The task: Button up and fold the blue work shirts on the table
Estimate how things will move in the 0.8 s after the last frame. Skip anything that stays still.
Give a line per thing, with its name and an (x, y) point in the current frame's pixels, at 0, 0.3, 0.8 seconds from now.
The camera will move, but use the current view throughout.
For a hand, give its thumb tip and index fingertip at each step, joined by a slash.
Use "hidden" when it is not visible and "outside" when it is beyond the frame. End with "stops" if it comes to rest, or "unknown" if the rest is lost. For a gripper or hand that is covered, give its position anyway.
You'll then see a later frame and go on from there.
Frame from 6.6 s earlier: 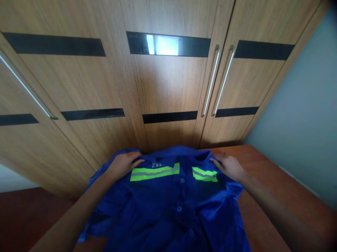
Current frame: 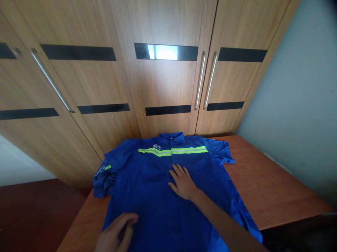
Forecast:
blue work shirt with reflective stripes: (170, 193) (170, 193) (168, 181)
left hand: (139, 220)/(144, 216) (164, 207)/(171, 198) unknown
right hand: (170, 185)/(170, 171) (172, 184)/(172, 168) (189, 143)/(188, 140)

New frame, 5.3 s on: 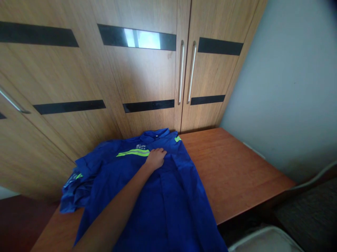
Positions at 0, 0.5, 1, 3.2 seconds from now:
blue work shirt with reflective stripes: (153, 195) (150, 195) (146, 191) (136, 193)
left hand: (163, 159)/(167, 155) (152, 149)/(157, 149) (148, 149)/(147, 145) (115, 138)/(115, 140)

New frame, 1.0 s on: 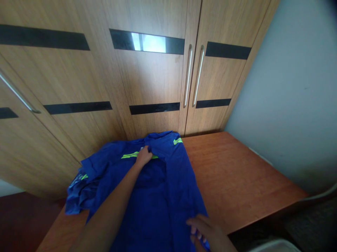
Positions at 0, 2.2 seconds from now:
blue work shirt with reflective stripes: (150, 195) (141, 197)
left hand: (153, 151)/(151, 147) (122, 139)/(121, 142)

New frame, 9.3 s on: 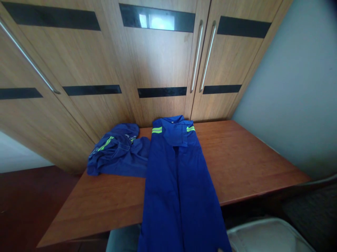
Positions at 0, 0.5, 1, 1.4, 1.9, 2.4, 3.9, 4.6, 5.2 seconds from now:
blue work shirt with reflective stripes: (178, 185) (178, 183) (179, 177) (178, 157) (178, 154) (175, 156) (172, 154) (178, 165) (182, 163)

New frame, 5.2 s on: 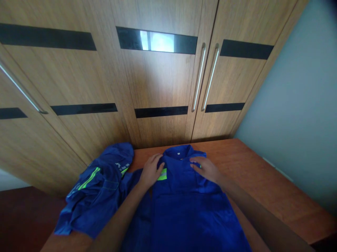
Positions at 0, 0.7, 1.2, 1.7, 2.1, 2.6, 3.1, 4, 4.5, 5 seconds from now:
blue work shirt with reflective stripes: (187, 203) (182, 197) (184, 197) (186, 198) (188, 197) (188, 199) (187, 199) (187, 204) (192, 200) (197, 195)
left hand: (162, 164)/(163, 157) (164, 171)/(160, 163) (166, 164)/(166, 160) (166, 161)/(162, 165) (168, 163)/(168, 163) (180, 196)/(175, 201) (173, 198)/(171, 198) outside/(170, 233) unknown
right hand: (192, 167)/(188, 162) (170, 146)/(167, 147) (177, 151)/(175, 153) (191, 164)/(192, 164) (197, 161)/(197, 162) (199, 166)/(197, 161) (214, 188)/(215, 187) (243, 244)/(220, 225) unknown

